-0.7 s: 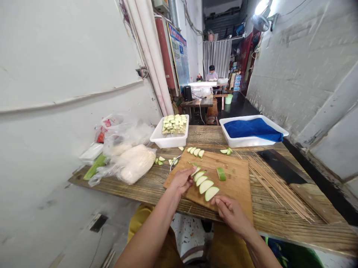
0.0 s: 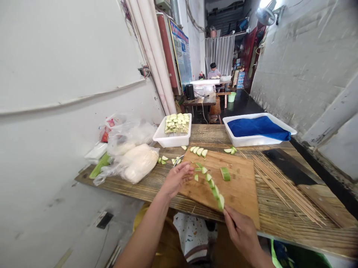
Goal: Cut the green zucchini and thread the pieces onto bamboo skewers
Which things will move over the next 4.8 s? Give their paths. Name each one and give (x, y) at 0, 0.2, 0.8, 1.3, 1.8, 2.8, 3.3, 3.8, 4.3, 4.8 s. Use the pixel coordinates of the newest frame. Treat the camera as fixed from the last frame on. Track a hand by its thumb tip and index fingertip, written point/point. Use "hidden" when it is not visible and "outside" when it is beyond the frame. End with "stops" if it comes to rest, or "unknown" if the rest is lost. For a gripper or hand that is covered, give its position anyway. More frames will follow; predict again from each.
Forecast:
bamboo skewer with zucchini slices: (213, 188) (208, 188) (207, 190) (207, 189) (206, 183) (189, 137) (183, 121) (180, 116) (182, 119) (182, 119)
half-moon zucchini slice: (204, 170) (199, 172) (198, 175) (199, 175) (198, 170) hidden hidden hidden hidden hidden
left hand: (191, 167)/(192, 162) (193, 172)/(197, 170) (197, 171)/(200, 171) (198, 171)/(200, 173) (181, 169)/(190, 170) (163, 172)/(170, 171) (164, 174)/(165, 184) (164, 174)/(164, 184) (161, 174)/(160, 184) (175, 178)/(175, 180)
right hand: (225, 213)/(218, 207) (222, 215)/(215, 205) (221, 217)/(213, 207) (220, 216)/(212, 209) (217, 204)/(213, 211) unknown

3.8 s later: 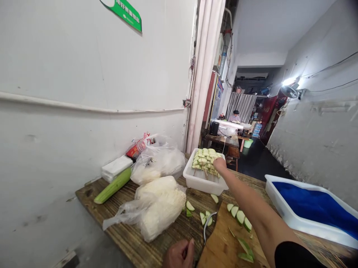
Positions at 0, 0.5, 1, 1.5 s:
left hand: (191, 240)/(187, 261) (191, 243)/(185, 263) outside/(212, 267) outside
right hand: (213, 160)/(215, 159) (298, 227)/(294, 226) outside outside

